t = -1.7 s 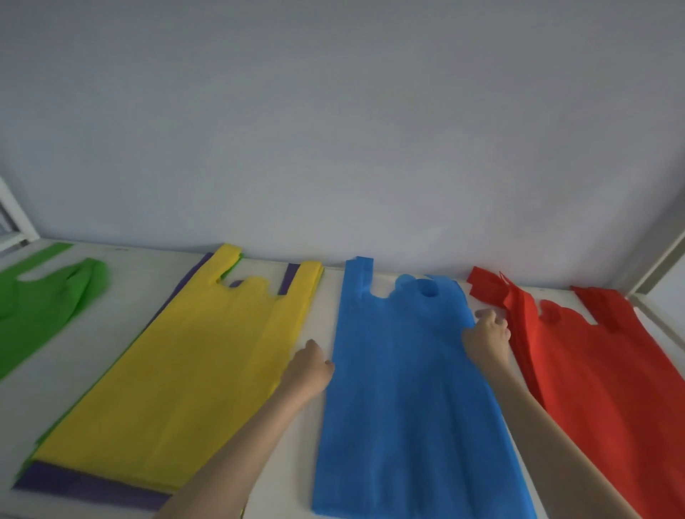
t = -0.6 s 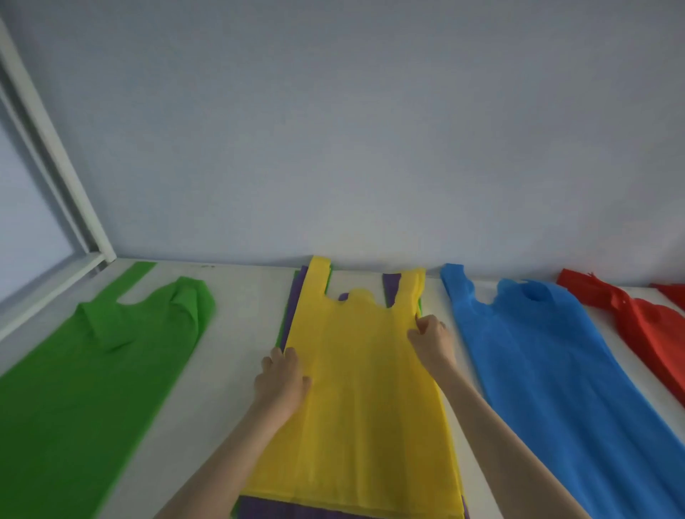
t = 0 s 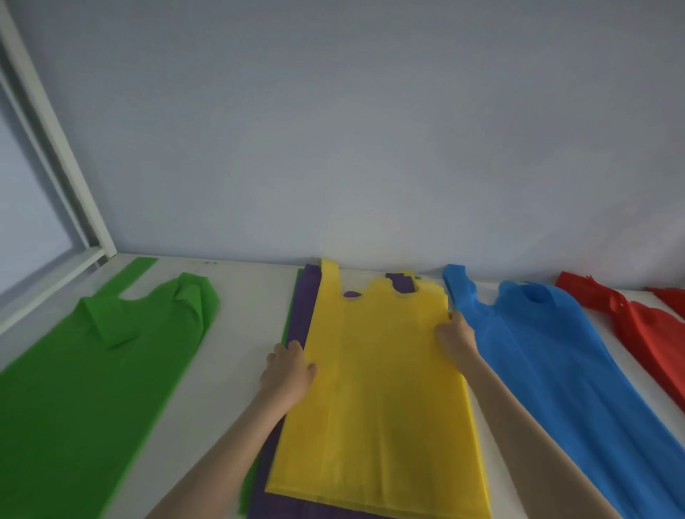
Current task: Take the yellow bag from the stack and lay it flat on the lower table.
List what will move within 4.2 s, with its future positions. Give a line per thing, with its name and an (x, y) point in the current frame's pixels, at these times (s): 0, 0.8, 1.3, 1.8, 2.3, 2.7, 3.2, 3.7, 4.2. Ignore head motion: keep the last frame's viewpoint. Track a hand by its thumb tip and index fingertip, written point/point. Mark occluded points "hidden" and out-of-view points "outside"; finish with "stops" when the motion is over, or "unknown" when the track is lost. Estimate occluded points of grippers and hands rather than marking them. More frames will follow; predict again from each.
yellow fabric bag: (380, 391) (386, 404) (390, 432) outside outside outside outside (326, 511) (327, 513)
left hand: (312, 358)/(296, 353) (326, 374)/(332, 346) (326, 387)/(325, 356) (340, 475)/(334, 431) outside outside outside (279, 493)/(276, 487) (280, 496)/(276, 489)
right hand: (443, 330)/(443, 316) (437, 349)/(451, 334) (453, 356)/(461, 336) (498, 426)/(495, 392) outside outside (388, 497)/(392, 477) (364, 463)/(368, 452) (364, 465)/(370, 451)

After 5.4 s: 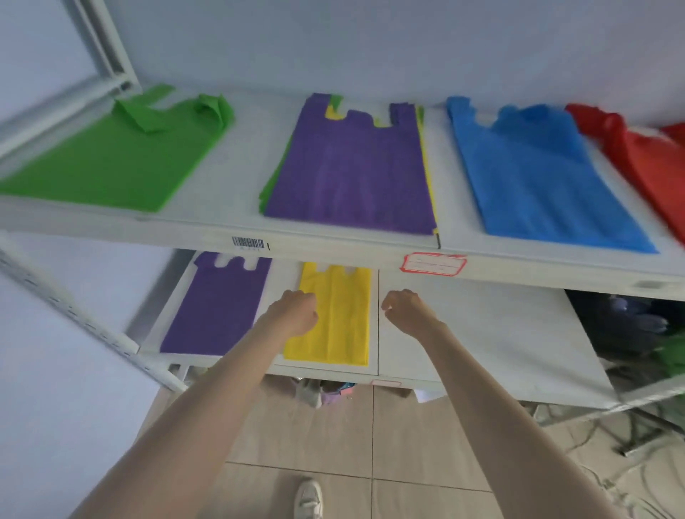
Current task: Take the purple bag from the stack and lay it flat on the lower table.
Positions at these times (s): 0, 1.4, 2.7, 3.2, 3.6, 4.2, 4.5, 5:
purple fabric bag: (355, 171) (354, 187) (370, 190) (370, 192) (349, 193) (227, 266) (187, 324) (180, 380)
left hand: (306, 309)/(306, 318) (302, 163)/(293, 168) (312, 157)/(296, 160) (311, 159)/(310, 155) (286, 163)/(284, 167) (134, 213)/(149, 219) (86, 290)/(105, 292) (97, 358)/(107, 354)
right hand: (396, 309)/(383, 307) (401, 144)/(410, 152) (429, 138)/(433, 141) (427, 145)/(435, 150) (404, 143)/(411, 147) (312, 187)/(320, 192) (277, 253)/(291, 258) (251, 334)/(258, 336)

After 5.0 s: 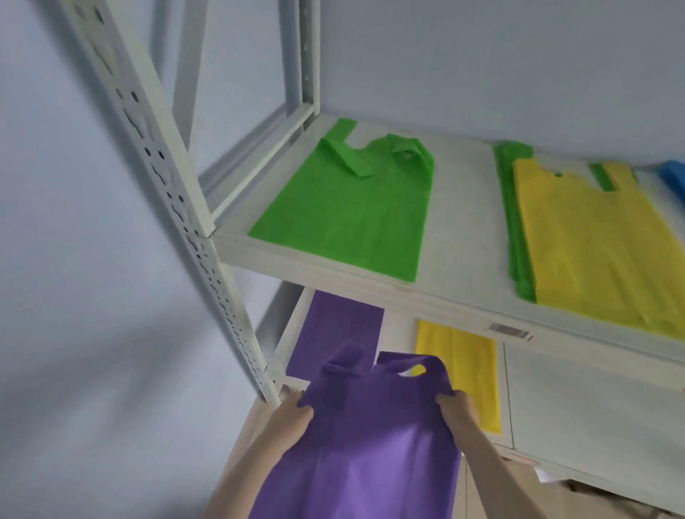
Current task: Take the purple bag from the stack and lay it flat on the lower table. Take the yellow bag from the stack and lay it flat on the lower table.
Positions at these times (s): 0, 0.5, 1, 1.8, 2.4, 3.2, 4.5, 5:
purple fabric bag: (369, 444) (344, 338) (345, 344) (351, 349) stops
yellow fabric bag: (594, 244) (594, 244) (594, 244) (594, 244) (594, 244) (578, 260) (568, 261) (547, 267)
left hand: (305, 411)/(313, 408) (308, 319)/(306, 316) (311, 325)/(306, 318) (322, 328)/(319, 324) (505, 274)/(501, 284) (542, 221)/(504, 223) (526, 231)/(516, 234) (511, 237)/(513, 242)
right hand: (437, 403)/(436, 403) (385, 306)/(390, 306) (382, 316)/(383, 315) (385, 330)/(380, 330) (592, 303)/(570, 310) outside (665, 233)/(653, 229) (628, 228)/(623, 233)

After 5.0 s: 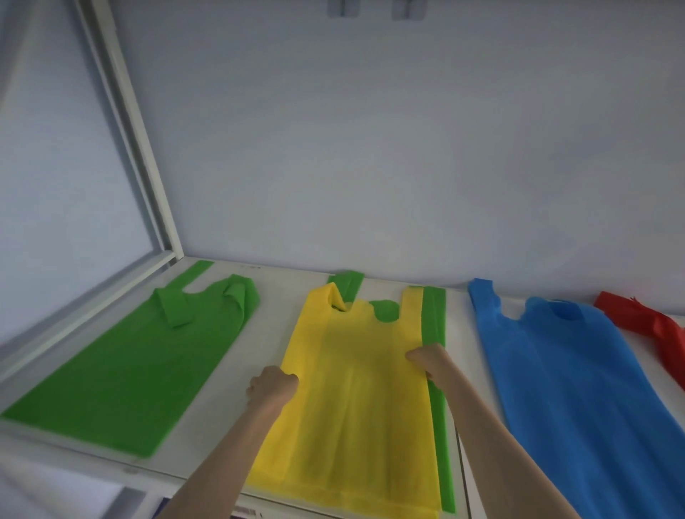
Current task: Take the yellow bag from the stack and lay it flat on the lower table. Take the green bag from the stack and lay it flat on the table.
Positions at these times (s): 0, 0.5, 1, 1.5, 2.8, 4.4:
yellow fabric bag: (353, 401) (348, 417) outside outside (349, 517) outside
left hand: (283, 385)/(285, 390) (282, 398)/(290, 402) outside outside (309, 501)/(305, 513) (283, 368)/(278, 373)
right hand: (407, 358)/(415, 360) (420, 365)/(419, 366) (433, 503)/(437, 498) outside (387, 482)/(397, 470) (436, 358)/(445, 361)

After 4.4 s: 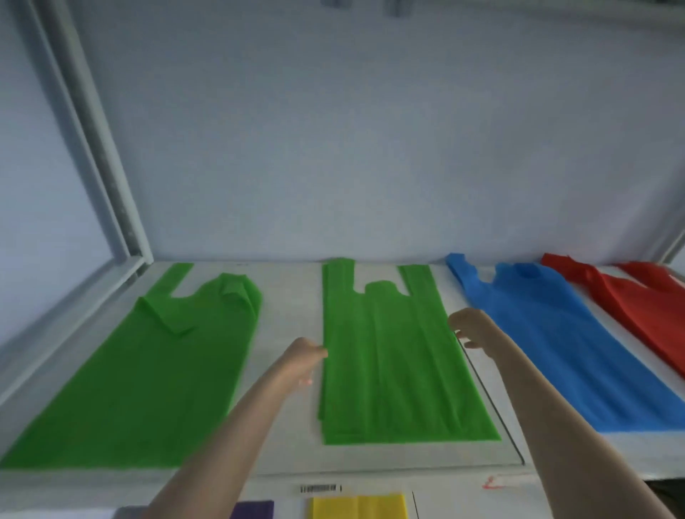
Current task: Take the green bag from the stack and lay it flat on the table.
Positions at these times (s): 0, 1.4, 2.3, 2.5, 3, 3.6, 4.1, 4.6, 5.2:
green fabric bag: (394, 358) (397, 345) (235, 281) (153, 291) (163, 354) (164, 349) (173, 348) (178, 350) (178, 352)
left hand: (321, 353)/(322, 358) (343, 343)/(343, 337) (177, 242)/(182, 239) (98, 259)/(109, 243) (100, 368)/(111, 357) (104, 360)/(100, 343) (118, 338)/(112, 332) (119, 342)/(119, 332) (131, 334)/(116, 339)
right hand: (452, 322)/(455, 324) (429, 321)/(447, 325) (315, 233)/(318, 238) (258, 243)/(263, 244) (237, 301)/(245, 308) (256, 267)/(256, 278) (232, 274)/(251, 286) (251, 286)/(254, 288) (249, 278)/(271, 279)

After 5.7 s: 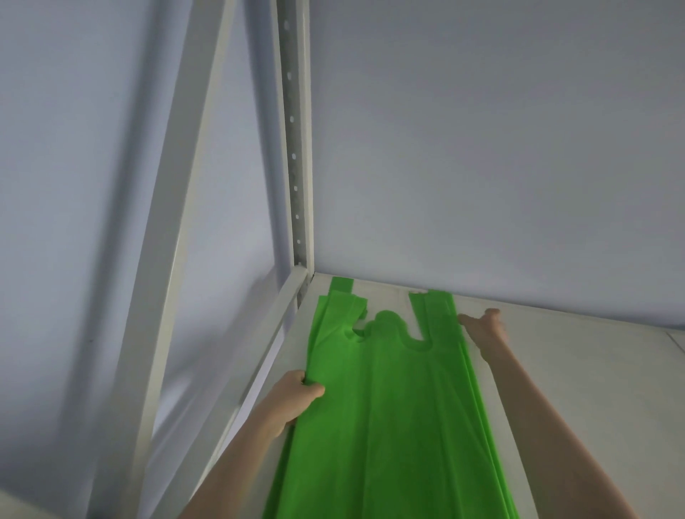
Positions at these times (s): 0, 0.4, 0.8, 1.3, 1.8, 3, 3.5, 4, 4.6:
green fabric bag: (391, 428) (391, 433) (391, 442) (388, 447) (389, 447) (389, 438) stops
left hand: (324, 391)/(322, 395) (339, 343)/(318, 340) (359, 315)/(341, 318) (369, 315)/(361, 301) (335, 337)/(353, 319) (316, 308)/(317, 314) (367, 323)/(361, 330) (365, 274)/(351, 273) (378, 375)/(351, 311)
right hand: (462, 319)/(486, 315) (456, 344)/(475, 331) (464, 382)/(486, 391) (462, 411)/(479, 421) (460, 409)/(479, 418) (462, 405)/(482, 404) stops

